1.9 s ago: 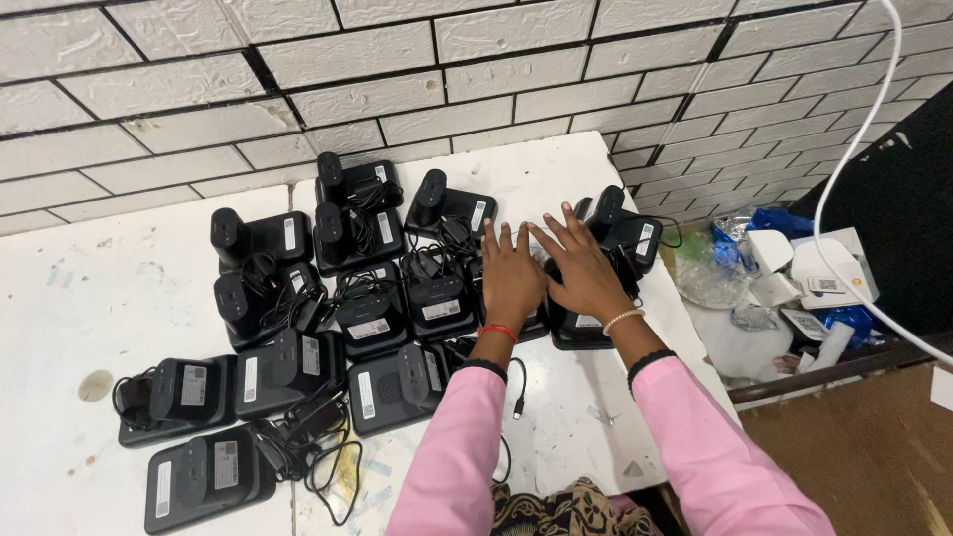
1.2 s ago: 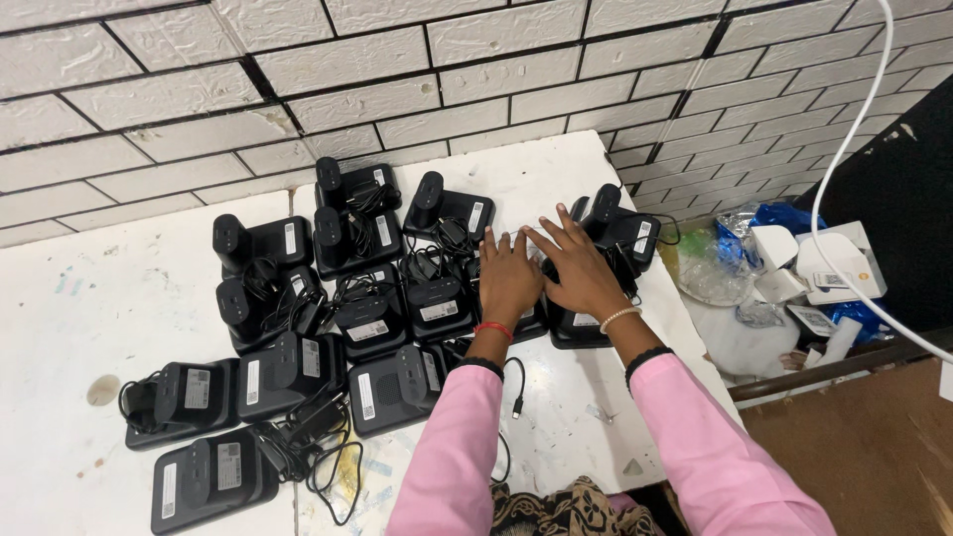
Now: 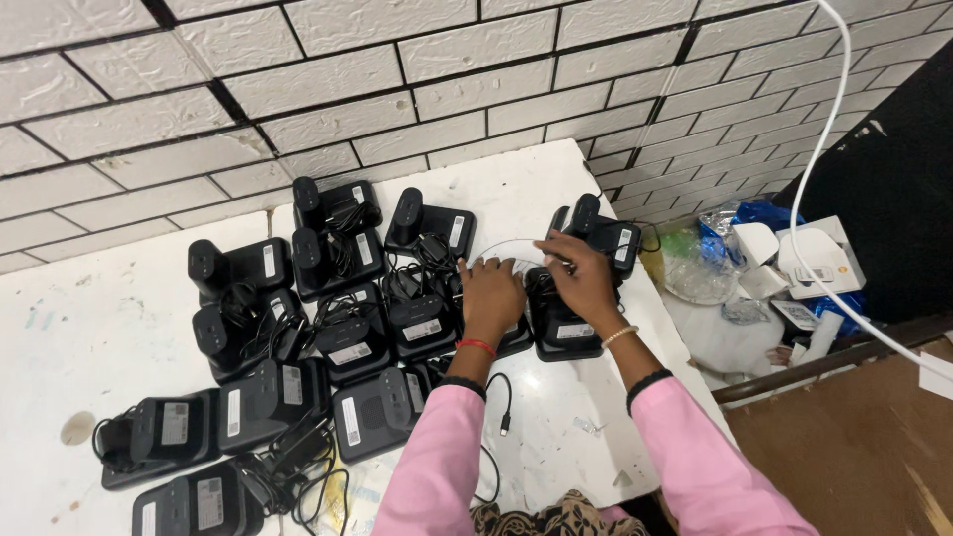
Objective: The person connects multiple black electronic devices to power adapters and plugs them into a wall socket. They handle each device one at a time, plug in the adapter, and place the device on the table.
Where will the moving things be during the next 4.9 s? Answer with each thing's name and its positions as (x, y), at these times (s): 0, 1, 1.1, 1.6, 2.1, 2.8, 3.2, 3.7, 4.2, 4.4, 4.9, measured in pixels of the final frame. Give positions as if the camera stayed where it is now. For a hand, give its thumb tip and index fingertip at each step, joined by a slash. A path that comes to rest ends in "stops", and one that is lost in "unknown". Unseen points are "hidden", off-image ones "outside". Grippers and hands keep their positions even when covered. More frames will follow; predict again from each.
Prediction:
black charging dock with white label: (602, 238) (582, 235) (580, 234) (572, 252) (575, 263) (569, 270) stops
black charging dock with white label: (566, 320) (562, 368) (555, 378) (543, 409) stops
black power adapter with cable: (596, 281) (596, 281) (596, 281) (596, 294) (596, 306) (581, 326) (642, 308) (732, 308) (627, 315) (616, 318) (585, 293)
left hand: (518, 275)/(509, 263) (598, 389)/(563, 368) (580, 398)/(552, 381) (552, 318)/(547, 296) (564, 291)/(566, 248) (559, 283)/(590, 296) (464, 266)/(483, 257) (356, 275)/(361, 258) (575, 290)/(568, 272) (617, 320)/(618, 287) (594, 304)/(582, 280)
right hand: (550, 260)/(540, 244) (591, 256)/(600, 229) (588, 253)/(596, 214) (553, 263)/(548, 248) (608, 300)/(605, 289) (585, 320)/(579, 306) (652, 299)/(648, 292) (729, 301)/(743, 297) (609, 327)/(605, 290) (603, 325)/(620, 285) (608, 306)/(611, 293)

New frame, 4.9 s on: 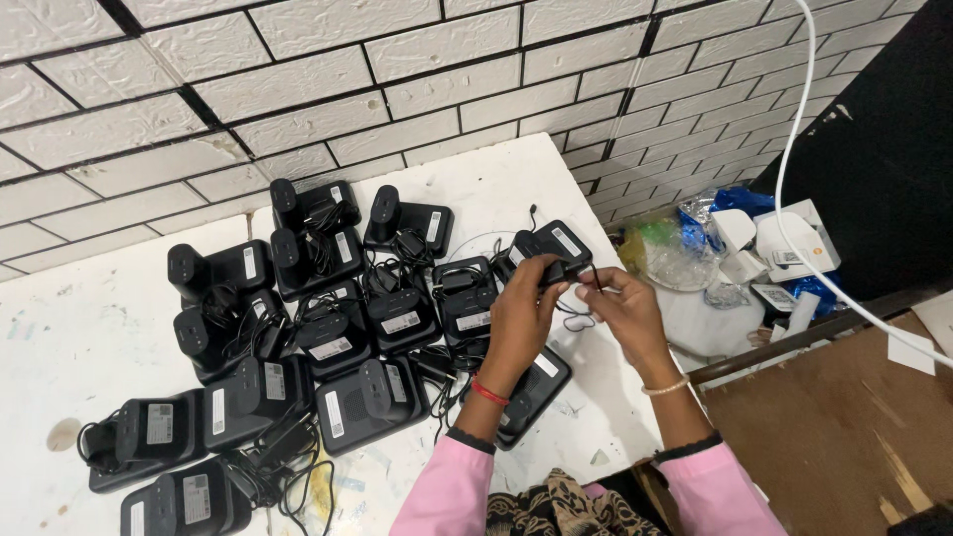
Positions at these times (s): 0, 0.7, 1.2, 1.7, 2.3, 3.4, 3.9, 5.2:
black power adapter with cable: (554, 272) (529, 250) (520, 238) (480, 236) (605, 217) outside outside outside
left hand: (566, 285)/(555, 262) (541, 251)/(521, 236) (508, 245)/(520, 233) (492, 244)/(481, 220) (601, 315)/(606, 291) (597, 314)/(599, 334) (566, 290)/(564, 285) (561, 246)/(567, 238)
right hand: (584, 287)/(586, 275) (582, 265)/(583, 273) (565, 296)/(553, 267) (632, 255)/(638, 226) (593, 224)/(594, 188) outside outside (613, 161)/(594, 143)

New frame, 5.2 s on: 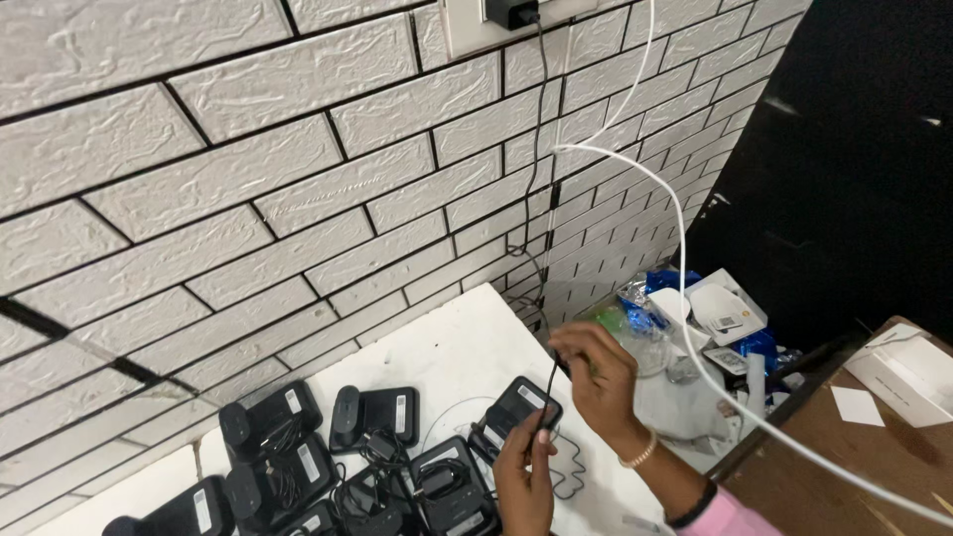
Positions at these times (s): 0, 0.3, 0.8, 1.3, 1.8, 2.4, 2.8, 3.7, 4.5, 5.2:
left hand: (543, 430)/(545, 413) (582, 469)/(581, 467) (488, 482)/(486, 475) (537, 481)/(538, 475) (524, 493)/(532, 483) (541, 467)/(490, 417) (540, 469)/(493, 421) (544, 468)/(494, 420) (512, 462)/(481, 423) (525, 451)/(483, 425)
right hand: (573, 350)/(551, 340) (577, 445)/(561, 434) (700, 327)/(691, 328) (616, 399)/(618, 370) (582, 438)/(575, 427) (560, 437)/(557, 437) (527, 427)/(527, 423) (517, 430)/(525, 422) (538, 439)/(553, 403) (541, 450)/(542, 418)

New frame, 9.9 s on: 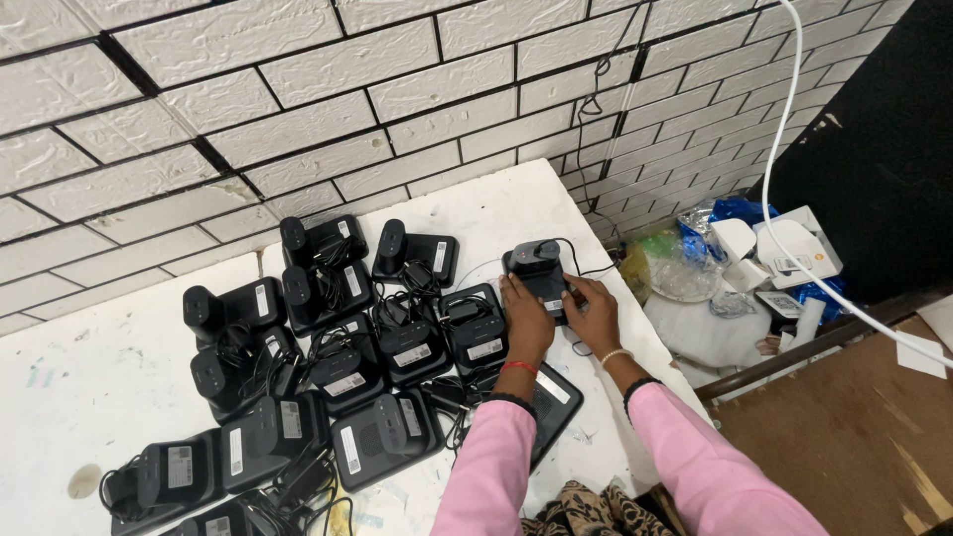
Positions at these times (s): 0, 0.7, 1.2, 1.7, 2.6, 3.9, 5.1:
black power adapter with cable: hidden hidden hidden hidden outside (540, 240) (522, 301)
left hand: (540, 300)/(510, 275) (541, 301)/(511, 273) (557, 285)/(510, 251) (546, 283)/(510, 258) (535, 294)/(511, 262) (528, 279)/(547, 269) (533, 299)/(522, 303)
right hand: (566, 294)/(565, 274) (566, 293)/(565, 276) (530, 259)/(541, 243) (527, 257)/(534, 251) (572, 18)/outside (556, 272)/(551, 260) (529, 259)/(533, 238)

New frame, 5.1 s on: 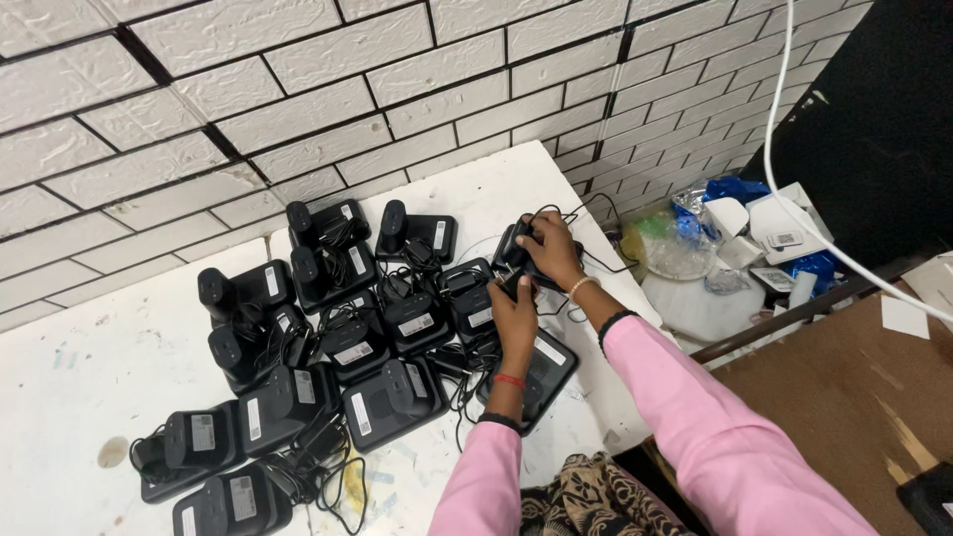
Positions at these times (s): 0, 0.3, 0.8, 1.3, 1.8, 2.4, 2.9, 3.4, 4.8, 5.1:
black power adapter with cable: (514, 278) (519, 262) (518, 260) (522, 277) (541, 278) (536, 283) (528, 276) (545, 278) (515, 275) (535, 280)
left hand: (525, 277)/(515, 282) (533, 261)/(510, 245) (530, 263)/(507, 248) (530, 278)/(519, 266) (549, 282)/(536, 260) (538, 283)/(534, 270) (535, 277)/(519, 258) (550, 282)/(543, 260) (523, 277)/(502, 263) (547, 286)/(531, 263)
right hand: (521, 240)/(524, 220) (526, 238)/(529, 230) (523, 233)/(528, 234) (573, 285)/(569, 245) (583, 252)/(586, 252) (596, 234)/(608, 205) (571, 317)/(572, 308) (562, 257)/(559, 253) (548, 327)/(546, 323) (577, 280)/(574, 284)

